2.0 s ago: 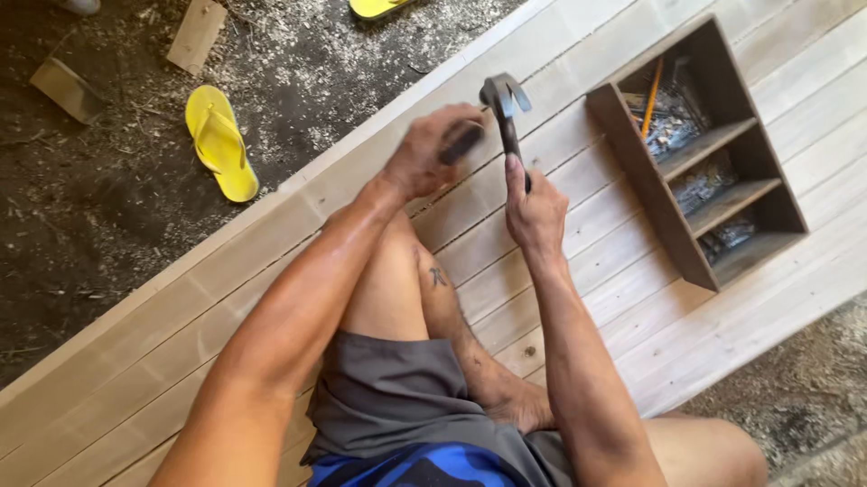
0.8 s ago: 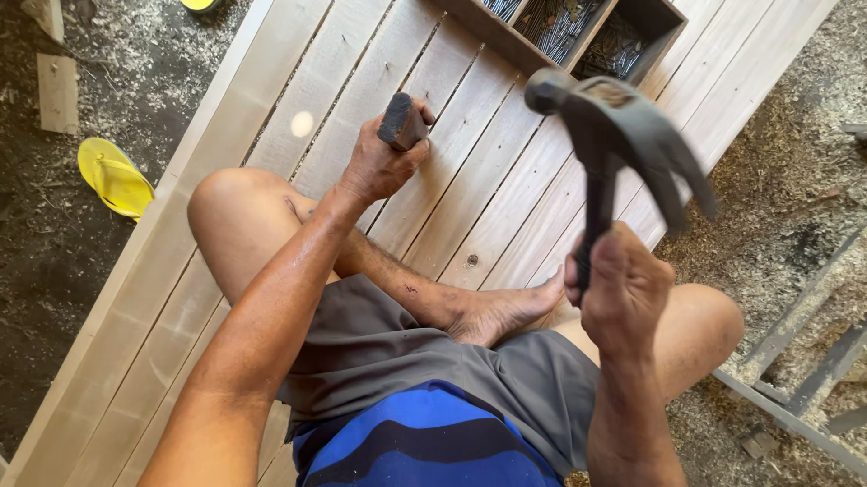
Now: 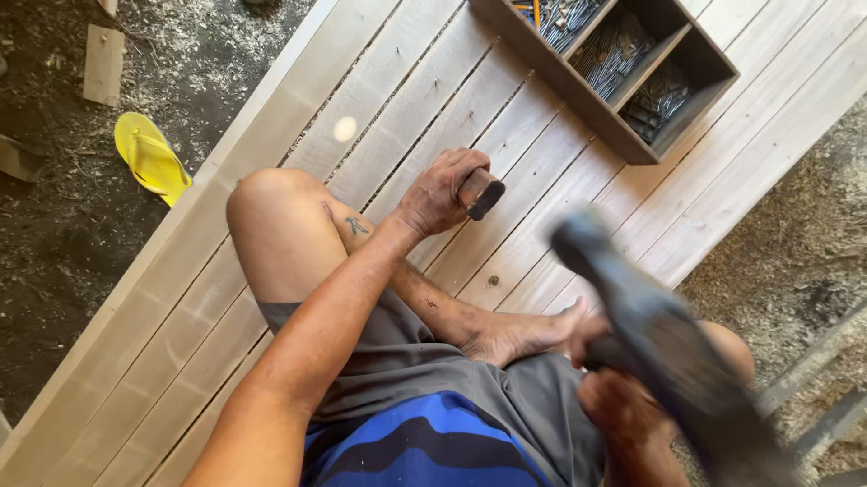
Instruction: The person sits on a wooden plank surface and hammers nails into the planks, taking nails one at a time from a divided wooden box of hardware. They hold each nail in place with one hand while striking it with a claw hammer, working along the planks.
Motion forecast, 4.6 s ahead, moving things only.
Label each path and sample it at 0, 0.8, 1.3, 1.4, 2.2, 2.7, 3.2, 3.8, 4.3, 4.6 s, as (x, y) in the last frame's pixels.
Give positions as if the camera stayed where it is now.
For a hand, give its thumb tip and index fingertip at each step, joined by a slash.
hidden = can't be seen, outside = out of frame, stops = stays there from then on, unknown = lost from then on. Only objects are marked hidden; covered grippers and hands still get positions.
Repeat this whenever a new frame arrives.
black claw hammer: (657, 338) (497, 137) (511, 125) (553, 124) (543, 141) (512, 185) (513, 169) (535, 60) (484, 129) (488, 134)
rusty orange-tipped chisel: (478, 192) (479, 193) (483, 192) (484, 191) (429, 130) (443, 147) (449, 149) (452, 153) (373, 140) (384, 86)
left hand: (481, 190)/(483, 167) (482, 196)/(483, 164) (483, 194)/(485, 162) (479, 197)/(486, 164) (434, 140)/(448, 114) (444, 150)/(451, 122) (451, 149)/(458, 122) (453, 157)/(455, 122) (400, 123)/(405, 106) (393, 97)/(405, 79)
right hand: (571, 337)/(561, 331) (510, 165)/(513, 184) (519, 165)/(522, 188) (532, 175)/(526, 193) (550, 192)/(533, 220) (526, 239)/(519, 257) (525, 221)/(517, 236) (522, 130)/(515, 151) (486, 161)/(502, 191) (497, 166)/(492, 207)

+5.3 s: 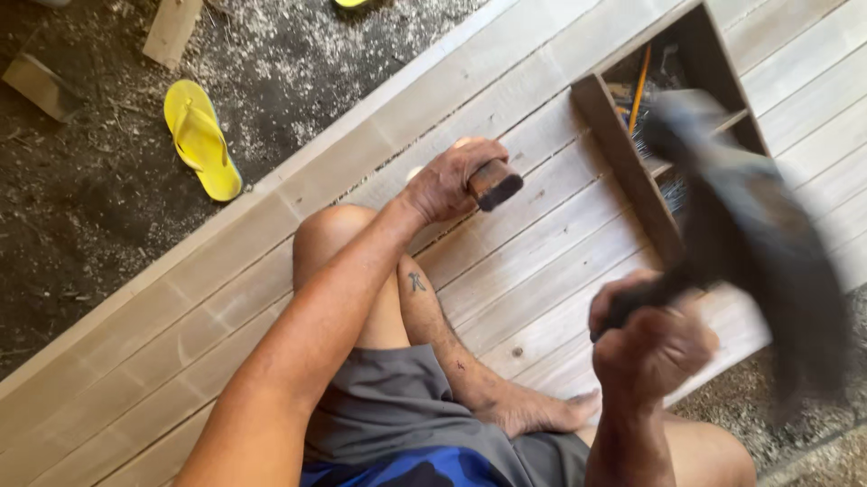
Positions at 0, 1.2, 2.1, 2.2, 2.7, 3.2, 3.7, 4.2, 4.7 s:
black claw hammer: (725, 237) (562, 274) (638, 322) (637, 331) (613, 344) (648, 413) (646, 408) (669, 426) (658, 376)
rusty orange-tipped chisel: (493, 184) (510, 242) (597, 261) (584, 259) (556, 281) (586, 326) (595, 329) (578, 314) (557, 333)
divided wooden hardware box: (664, 142) (664, 142) (578, 185) (557, 187) (543, 207) (591, 253) (599, 259) (600, 250) (586, 314)
left hand: (488, 188)/(505, 156) (488, 242)/(493, 230) (579, 268)/(582, 251) (566, 269)/(567, 252) (534, 282)/(542, 271) (579, 323)/(583, 314) (582, 325)/(587, 316) (573, 308)/(578, 300) (544, 340)/(550, 322)
right hand: (650, 331)/(616, 301) (564, 302)/(567, 326) (629, 335)/(588, 354) (626, 344)/(589, 364) (598, 368)/(565, 370) (636, 431)/(628, 428) (637, 425)/(612, 428) (644, 453)/(606, 439) (611, 383)/(616, 403)

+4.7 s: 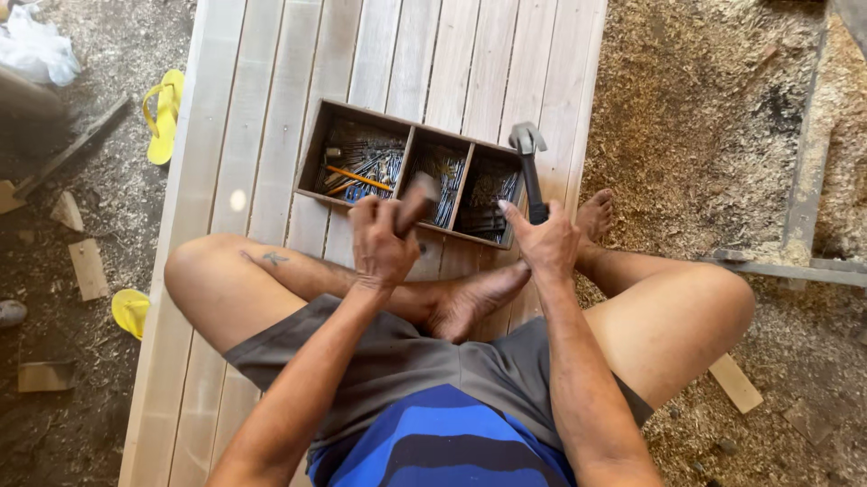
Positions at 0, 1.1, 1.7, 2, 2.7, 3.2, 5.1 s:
black claw hammer: (530, 166) (812, 255) outside outside outside outside hidden
rusty orange-tipped chisel: (413, 206) (635, 168) outside outside outside outside outside
divided wooden hardware box: (413, 173) (657, 212) (834, 460) outside outside outside outside
left hand: (412, 219)/(397, 202) (603, 202)/(591, 169) (778, 415)/(805, 382) outside (783, 442)/(823, 429) outside outside
right hand: (503, 204)/(536, 217) (716, 296)/(728, 309) outside outside outside outside outside

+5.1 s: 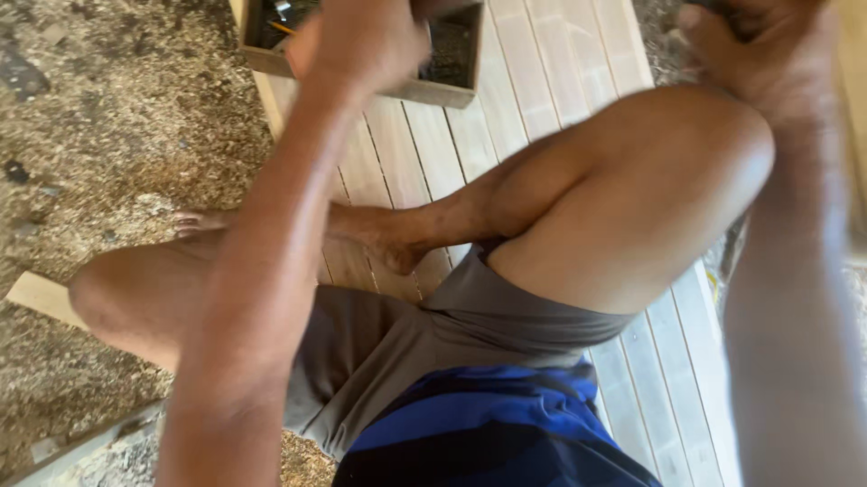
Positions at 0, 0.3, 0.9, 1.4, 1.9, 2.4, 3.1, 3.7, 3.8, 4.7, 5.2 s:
black claw hammer: hidden (573, 7) (545, 25) (538, 62) (548, 95) (577, 79) (659, 69) (643, 66) (640, 68) (628, 71) (667, 65)
rusty orange-tipped chisel: (339, 34) (390, 106) (400, 30) (406, 42) stops
divided wooden hardware box: (373, 43) (360, 31) outside outside outside outside outside stops
left hand: (411, 44)/(412, 15) (400, 126)/(408, 72) (398, 57)/(406, 9) (446, 78)/(437, 19) outside outside (605, 52)/(612, 44) (603, 62)/(604, 61) (595, 61)/(604, 60) (573, 66)/(594, 47) (585, 51)/(600, 20)
right hand: (692, 12)/(692, 17) (598, 37)/(621, 10) (551, 49)/(554, 74) (537, 87)/(545, 102) (563, 117)/(564, 134) (587, 100)/(579, 122) (658, 80)/(633, 111) (640, 84)/(627, 113) (639, 85)/(627, 115) (626, 101)/(616, 117) (648, 95)/(636, 112)

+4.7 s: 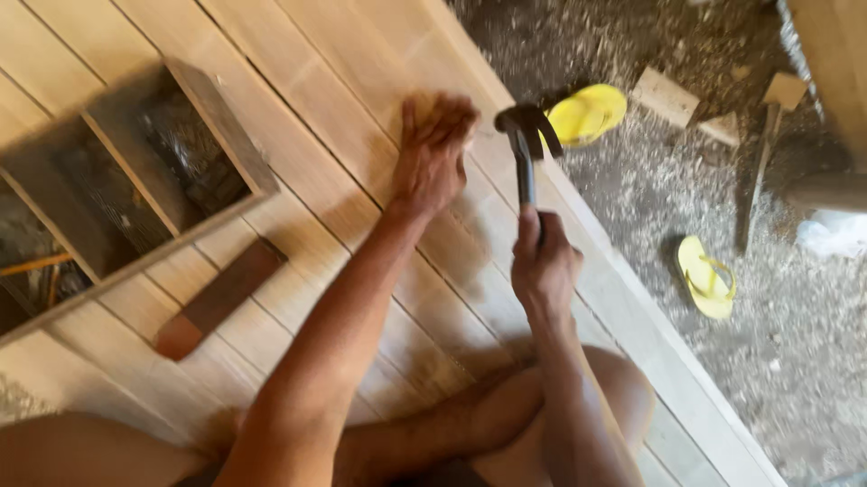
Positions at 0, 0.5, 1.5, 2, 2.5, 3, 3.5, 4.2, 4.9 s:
black claw hammer: (524, 162) (572, 156) (510, 152) (420, 193) (417, 188) (384, 231) (245, 352) (250, 353) (314, 313)
left hand: (458, 144)/(475, 110) (462, 133)/(463, 93) (294, 150)/(286, 125) (220, 107)/(230, 108) (219, 120)/(223, 109) (171, 385)/(162, 382) (176, 398)/(163, 399) (185, 391)/(169, 391) (188, 397)/(173, 396)
right hand: (532, 216)/(529, 229) (555, 222)/(550, 231) (497, 195)/(509, 222) (416, 238)/(440, 252) (414, 237)/(439, 253) (373, 294)/(406, 292) (213, 432)/(248, 417) (219, 444)/(243, 428) (294, 371)/(313, 353)

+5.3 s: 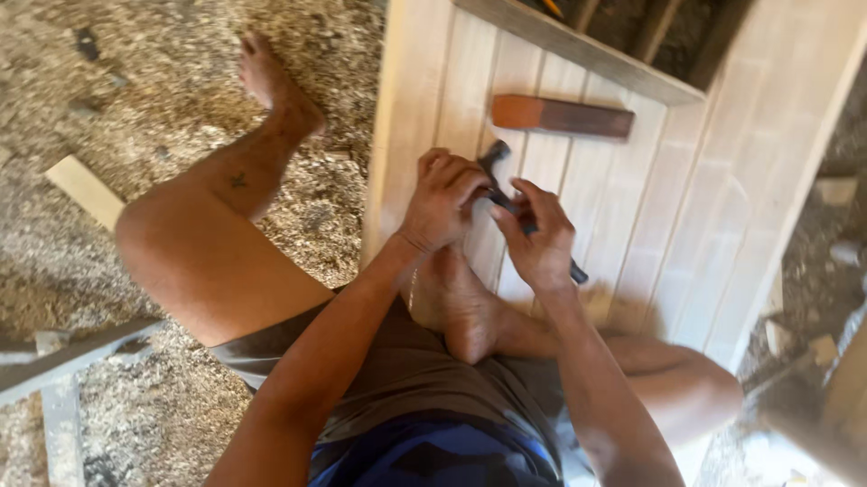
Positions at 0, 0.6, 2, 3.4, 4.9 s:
black claw hammer: (504, 200) (513, 224) (523, 35) (543, 116) (457, 20)
rusty orange-tipped chisel: (562, 118) (551, 125) outside outside outside
divided wooden hardware box: (616, 34) (602, 18) outside stops
left hand: (478, 192)/(482, 185) (566, 139)/(595, 91) (408, 23)/outside outside outside
right hand: (500, 206)/(516, 186) (703, 47)/(703, 54) (527, 123)/(528, 146) (550, 156)/(544, 194) (467, 53)/(482, 82)

